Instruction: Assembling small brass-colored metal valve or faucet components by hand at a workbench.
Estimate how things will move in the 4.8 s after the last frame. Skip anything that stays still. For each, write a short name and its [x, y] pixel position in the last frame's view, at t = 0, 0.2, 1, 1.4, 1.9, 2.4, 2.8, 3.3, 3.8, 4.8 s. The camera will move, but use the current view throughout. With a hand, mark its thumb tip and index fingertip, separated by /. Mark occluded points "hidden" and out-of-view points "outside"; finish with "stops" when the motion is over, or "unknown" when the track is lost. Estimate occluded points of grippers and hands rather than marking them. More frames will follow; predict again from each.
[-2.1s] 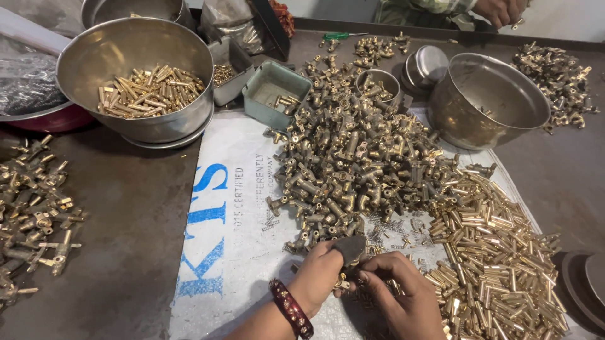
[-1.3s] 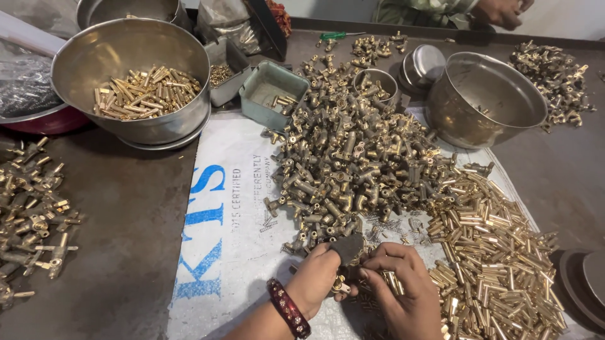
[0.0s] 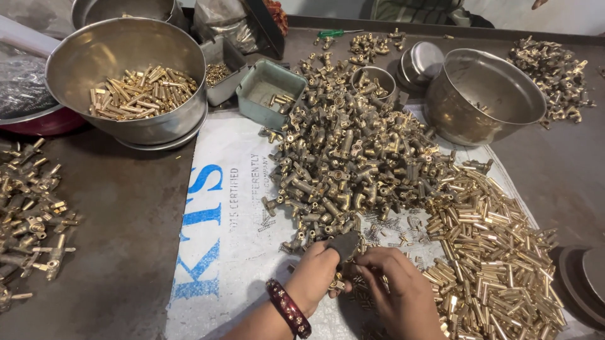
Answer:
dark flat hand tool: [345, 245] [346, 247] [356, 260] [359, 266] [364, 271] [364, 272] [366, 282] [361, 278] [349, 258] [368, 289]
small brass valve body: [337, 280] [339, 282] hidden hidden [353, 255] [366, 248] [354, 260] [349, 266] [335, 243] [362, 269]
left hand: [342, 247]/[358, 255] [345, 247]/[360, 255] [357, 260]/[362, 275] [358, 267]/[357, 275] [354, 274]/[366, 256] [370, 265]/[366, 240] [374, 276]/[364, 242] [357, 277]/[368, 233] [354, 251]/[344, 235] [366, 286]/[370, 266]
right hand: [361, 272]/[362, 261] [360, 273]/[364, 263] [434, 205]/[440, 199] [431, 212]/[436, 191] [402, 245]/[398, 234] [391, 253]/[389, 229] [387, 253]/[383, 242] [383, 263]/[377, 254] [370, 275]/[369, 255] [388, 259]/[385, 248]

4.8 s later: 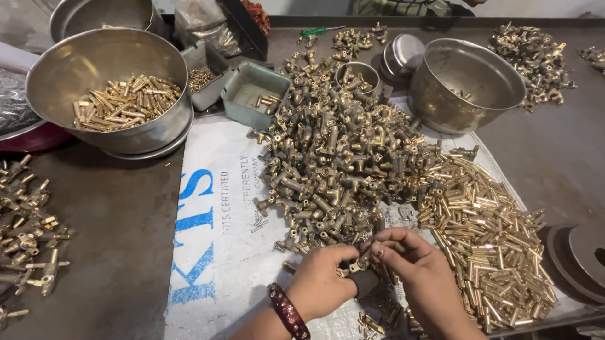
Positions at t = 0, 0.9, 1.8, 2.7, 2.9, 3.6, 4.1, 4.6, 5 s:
dark flat hand tool: [364, 281] [342, 245] [351, 249] [347, 244] [351, 252] [343, 250] [335, 241] [327, 232] [321, 225]
small brass valve body: [357, 262] [350, 262] [338, 278] [336, 281] [336, 285] [330, 281] [40, 211] hidden hidden
left hand: [362, 278]/[364, 259] [345, 245]/[359, 248] [349, 246]/[359, 251] [349, 243]/[361, 249] [351, 252]/[362, 259] [346, 251]/[357, 263] [76, 220]/[63, 209] unknown
right hand: [381, 251]/[378, 240] [375, 270]/[376, 260] [373, 258]/[379, 251] [358, 272]/[363, 260] [362, 276]/[371, 264] [355, 276]/[364, 268] [385, 238]/[395, 218] [379, 241]/[387, 219] [379, 245]/[380, 224]

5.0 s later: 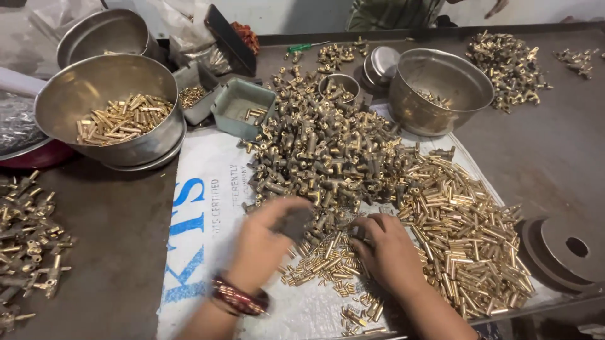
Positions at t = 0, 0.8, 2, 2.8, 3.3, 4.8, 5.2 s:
dark flat hand tool: [295, 223] [319, 247] [258, 314] [284, 288] [350, 253] [335, 259] [338, 265]
small brass valve body: hidden hidden hidden hidden [353, 237] [330, 244] [331, 249]
left hand: [290, 231]/[302, 204] [320, 247]/[337, 247] [256, 318]/[272, 310] [277, 291]/[283, 271] [339, 256]/[352, 234] [333, 259]/[335, 239] [343, 259]/[342, 244]
right hand: [355, 242]/[356, 222] [340, 280]/[338, 266] outside/[387, 325] [377, 251]/[372, 235] [398, 236]/[384, 224] [390, 262]/[380, 247] [385, 254]/[370, 240]

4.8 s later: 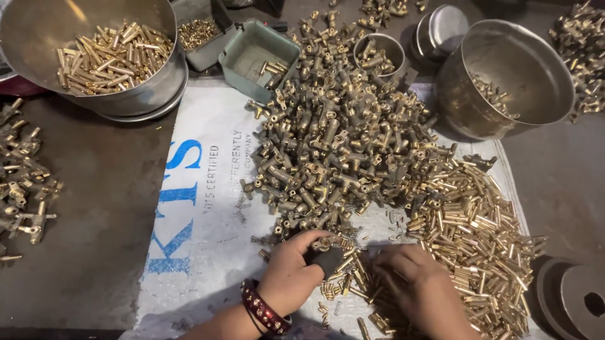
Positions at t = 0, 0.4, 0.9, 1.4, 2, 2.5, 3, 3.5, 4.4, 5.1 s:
dark flat hand tool: [328, 261] [329, 272] [336, 277] [335, 271] [341, 283] [344, 301] [324, 252] [316, 231] [332, 258] [336, 267]
small brass valve body: [326, 244] [325, 254] [334, 262] [331, 255] [340, 267] [332, 269] [325, 271] [317, 261] [329, 284] [338, 287]
left hand: [325, 261]/[333, 238] [336, 269]/[338, 250] [334, 278]/[340, 261] [333, 281]/[351, 255] [341, 287]/[348, 274] [355, 306]/[357, 304] [327, 251]/[337, 263] [318, 226]/[329, 254] [331, 268]/[339, 278] [336, 270]/[350, 264]
right hand: [385, 275]/[379, 257] [382, 263]/[370, 245] [375, 263]/[376, 245] [382, 257]/[381, 247] [365, 272]/[361, 261] [355, 290]/[357, 278] [376, 246]/[372, 229] [346, 264]/[342, 251] [405, 208]/[412, 190] [411, 242]/[414, 228]

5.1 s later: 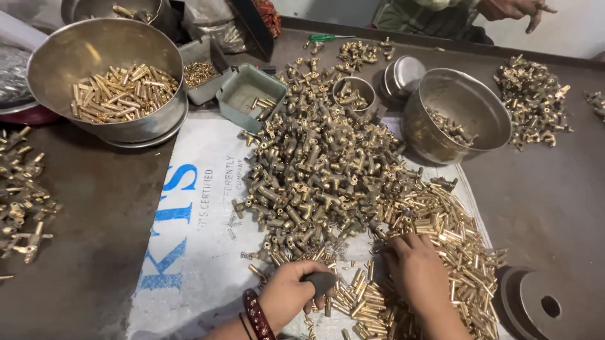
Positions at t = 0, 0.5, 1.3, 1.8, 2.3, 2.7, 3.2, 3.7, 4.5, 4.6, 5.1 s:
dark flat hand tool: [321, 282] [319, 284] [322, 293] [322, 299] [326, 291] [327, 292] [333, 300] [323, 303] [325, 295] [324, 296] hidden
small brass valve body: [324, 302] [323, 301] [320, 275] [316, 284] [322, 278] [321, 278] [327, 290] [321, 287] [322, 280] [319, 282] [335, 290]
left hand: [322, 286]/[335, 280] [319, 285]/[333, 280] [324, 293]/[336, 273] [323, 301]/[328, 289] [322, 296]/[339, 280] [327, 294]/[335, 288] [320, 301]/[325, 282] [320, 298]/[326, 281] [324, 297]/[336, 284] [320, 298]/[332, 286] [335, 313]/[344, 305]
right hand: [389, 257]/[392, 244] [355, 242]/[358, 231] [362, 262]/[362, 246] [346, 282]/[348, 268] [357, 281]/[351, 269] [346, 277]/[345, 255] [359, 271]/[358, 259] [331, 291]/[335, 275] [392, 250]/[401, 241] [387, 253]/[393, 244] [349, 289]/[345, 277]

